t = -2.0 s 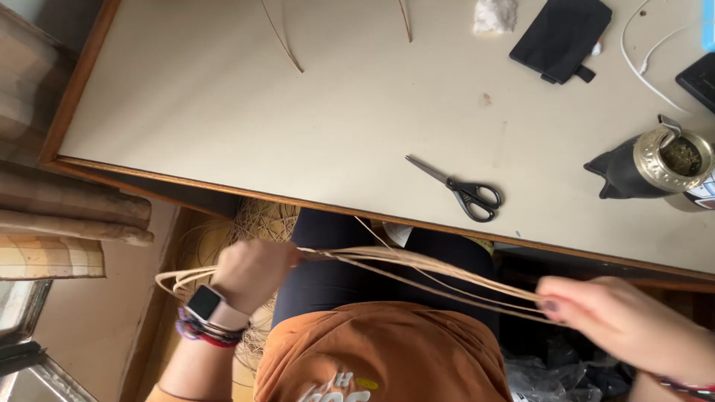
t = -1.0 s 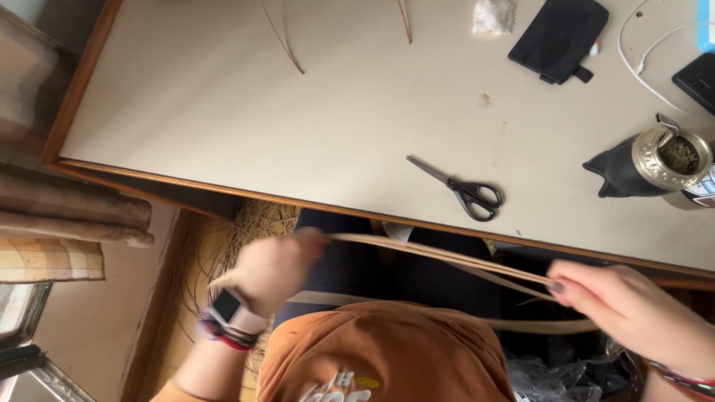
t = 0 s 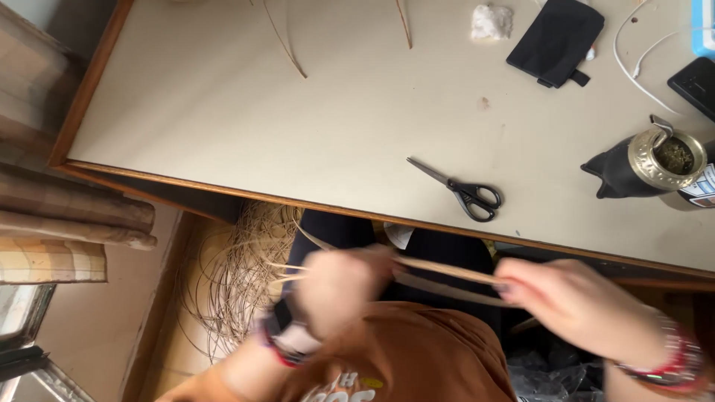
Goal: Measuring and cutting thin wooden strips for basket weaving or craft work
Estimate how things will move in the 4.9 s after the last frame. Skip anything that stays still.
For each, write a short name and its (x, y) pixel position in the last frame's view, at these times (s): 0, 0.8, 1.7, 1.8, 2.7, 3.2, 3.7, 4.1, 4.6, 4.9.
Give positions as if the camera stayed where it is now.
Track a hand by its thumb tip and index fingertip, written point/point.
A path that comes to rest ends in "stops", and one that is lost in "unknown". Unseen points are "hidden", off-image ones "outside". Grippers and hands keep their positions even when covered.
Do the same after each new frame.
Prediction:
black-handled scissors: (458, 188) (458, 188) (458, 188) (458, 188) (458, 188) (454, 187) (458, 277) (433, 263) (439, 248) (438, 242)
bundle of thin wooden strips: (430, 266) (411, 234) (432, 269) (411, 249) (389, 276) (407, 246) (360, 225) (400, 271) (402, 246) (399, 242)
left hand: (385, 284)/(389, 272) (299, 249)/(302, 243) (413, 279)/(417, 272) (333, 250)/(346, 245) (399, 303)/(391, 240) (394, 256)/(397, 268) (354, 235)/(361, 250) (392, 280)/(398, 301) (394, 259)/(398, 283) (396, 254)/(398, 276)
right hand: (503, 291)/(508, 299) (567, 286)/(563, 295) (474, 285)/(476, 287) (515, 275)/(518, 286) (462, 289)/(470, 296) (485, 213)/(475, 182) (466, 314)/(446, 294) (439, 291)/(424, 289) (456, 267)/(429, 278) (443, 270)/(435, 243)

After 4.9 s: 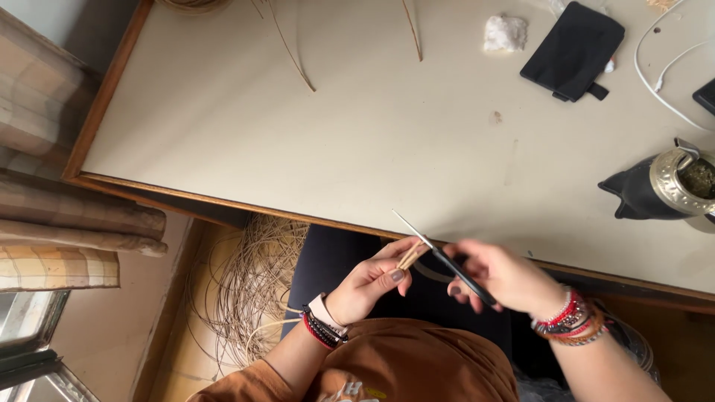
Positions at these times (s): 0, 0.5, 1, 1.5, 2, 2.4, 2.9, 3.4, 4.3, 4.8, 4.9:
black-handled scissors: (447, 262) (464, 197) stops
bundle of thin wooden strips: (407, 260) (394, 240) (399, 227) (384, 241) (395, 297) (357, 287) (400, 258) (421, 293) (398, 274) (397, 247) (415, 286)
left hand: (404, 273)/(405, 295) (396, 246)/(399, 272) (400, 235)/(423, 229) (325, 189)/(335, 191) (357, 285)/(346, 279) (440, 336)/(429, 274) (298, 265)/(316, 246) (384, 323)/(393, 295) (374, 291)/(365, 237) (325, 278)/(313, 254) (419, 319)/(412, 252)
right hand: (451, 289)/(444, 259) (472, 223)/(465, 205) (420, 277)/(425, 293) (443, 275)/(437, 297) (449, 314)/(474, 322) (431, 291)/(439, 289) (548, 303)/(538, 280) (501, 327)/(513, 333) (498, 316)/(515, 328) (553, 312)/(554, 313) (483, 313)/(493, 318)

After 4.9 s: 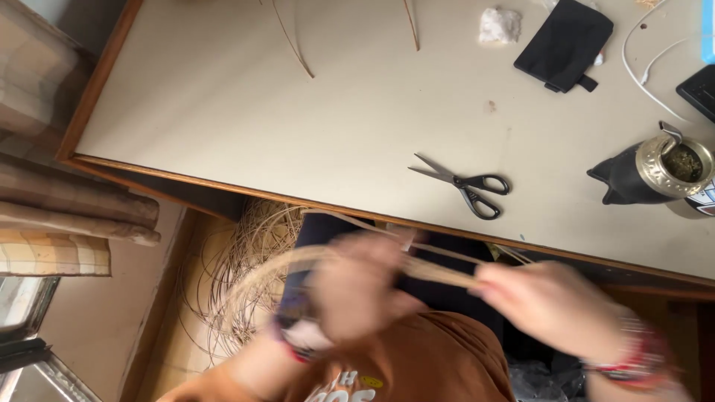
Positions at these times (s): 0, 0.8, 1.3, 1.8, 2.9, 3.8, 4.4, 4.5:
black-handled scissors: (461, 183) (461, 183) (461, 183) (461, 183) (461, 183) (461, 183) (475, 249) (450, 284)
bundle of thin wooden strips: (413, 268) (423, 259) (445, 284) (389, 237) (390, 268) (444, 252) (351, 215) (373, 224)
left hand: (418, 299)/(412, 233) (377, 275)/(379, 264) (443, 290)/(427, 291) (359, 268)/(346, 219) (394, 290)/(386, 226) (438, 261)/(432, 270) (354, 222)/(364, 239) (373, 233)/(381, 249)
right hand: (480, 293)/(490, 299) (523, 286)/(525, 286) (472, 295)/(489, 302) (499, 288)/(502, 296) (470, 279)/(481, 283) (495, 217)/(485, 207) (474, 272)/(461, 258) (458, 311)/(440, 304)

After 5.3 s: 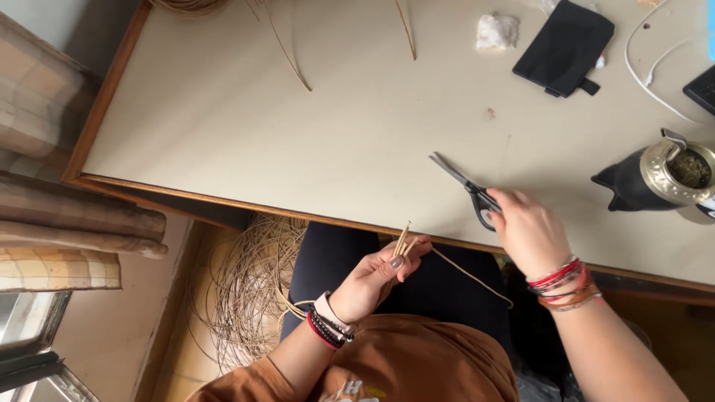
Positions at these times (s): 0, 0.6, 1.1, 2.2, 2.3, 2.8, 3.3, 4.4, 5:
bundle of thin wooden strips: (399, 250) (402, 252) (395, 249) (383, 223) (383, 221) (376, 291) (410, 281) (342, 296) (350, 275)
long thin wooden strand: (469, 274) (405, 220) (424, 219) hidden hidden hidden hidden hidden hidden
left hand: (401, 257)/(401, 281) (402, 260)/(410, 283) (398, 252)/(407, 275) (388, 226)/(407, 239) (377, 205)/(389, 213) (256, 221)/(268, 215) (394, 287)/(389, 285) (436, 323)/(429, 253) (420, 316)/(417, 245)
right hand: (489, 221)/(485, 198) (422, 235)/(409, 222) (418, 239)/(411, 232) (419, 259)/(431, 233) (421, 256)/(401, 255) (504, 309)/(531, 322) (486, 302)/(482, 297) (446, 311)/(470, 317) (457, 303)/(475, 309)

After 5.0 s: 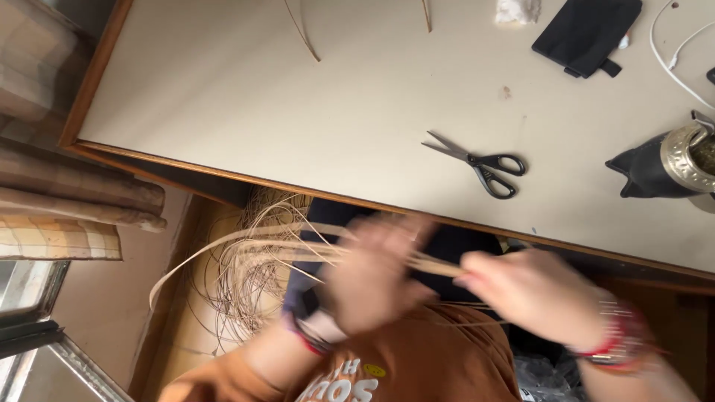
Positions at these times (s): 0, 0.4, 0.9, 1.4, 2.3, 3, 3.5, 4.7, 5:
bundle of thin wooden strips: (357, 251) (378, 229) (393, 238) (405, 241) (396, 261) (346, 276) (345, 274) (335, 282) (418, 238)
left hand: (427, 294)/(429, 222) (325, 231)/(303, 236) (351, 241)/(334, 243) (360, 248)/(366, 243) (400, 280)/(397, 223) (450, 277)/(427, 276) (458, 276)/(433, 271) (473, 289)/(461, 255) (413, 246)/(413, 259)
right hand: (465, 282)/(483, 288) (522, 272)/(549, 278) (532, 275)/(553, 288) (515, 256)/(525, 265) (484, 276)/(504, 282) (460, 274)/(487, 282) (459, 272)/(482, 280) (463, 279)/(480, 291) (495, 190)/(494, 159)

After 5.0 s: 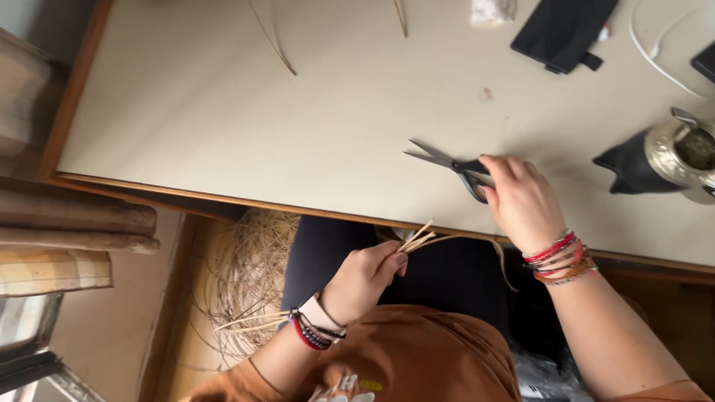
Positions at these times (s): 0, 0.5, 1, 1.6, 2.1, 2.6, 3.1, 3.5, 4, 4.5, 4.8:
black-handled scissors: (461, 169) (470, 252) (443, 278) (500, 169) (512, 153) stops
bundle of thin wooden strips: (409, 246) (357, 232) (402, 277) (421, 256) (300, 252) hidden hidden hidden hidden hidden hidden
long thin wooden strand: hidden hidden hidden (475, 293) (399, 269) (459, 272) (532, 288) (520, 286) (522, 279) (434, 263) (478, 259)
yellow measuring tape: hidden hidden hidden hidden hidden hidden hidden (444, 254) (488, 302) (444, 312) (427, 290)
left hand: (404, 254)/(405, 267) (354, 242)/(357, 264) (395, 289)/(396, 303) (413, 270)/(411, 294) (293, 267)/(292, 270) (365, 262)/(372, 248) (479, 258)/(484, 249) (482, 297)/(478, 292) (420, 288)/(427, 281) (422, 308)/(433, 323) (350, 280)/(355, 288)
right hand: (486, 191)/(482, 160) (464, 277)/(453, 267) (439, 301)/(428, 292) (519, 197)/(522, 175) (429, 294)/(406, 285) (492, 304)/(481, 291) (543, 314)/(531, 311) (531, 311)/(521, 311) (549, 305)/(545, 306) (466, 292)/(454, 297) (509, 285)/(503, 281)

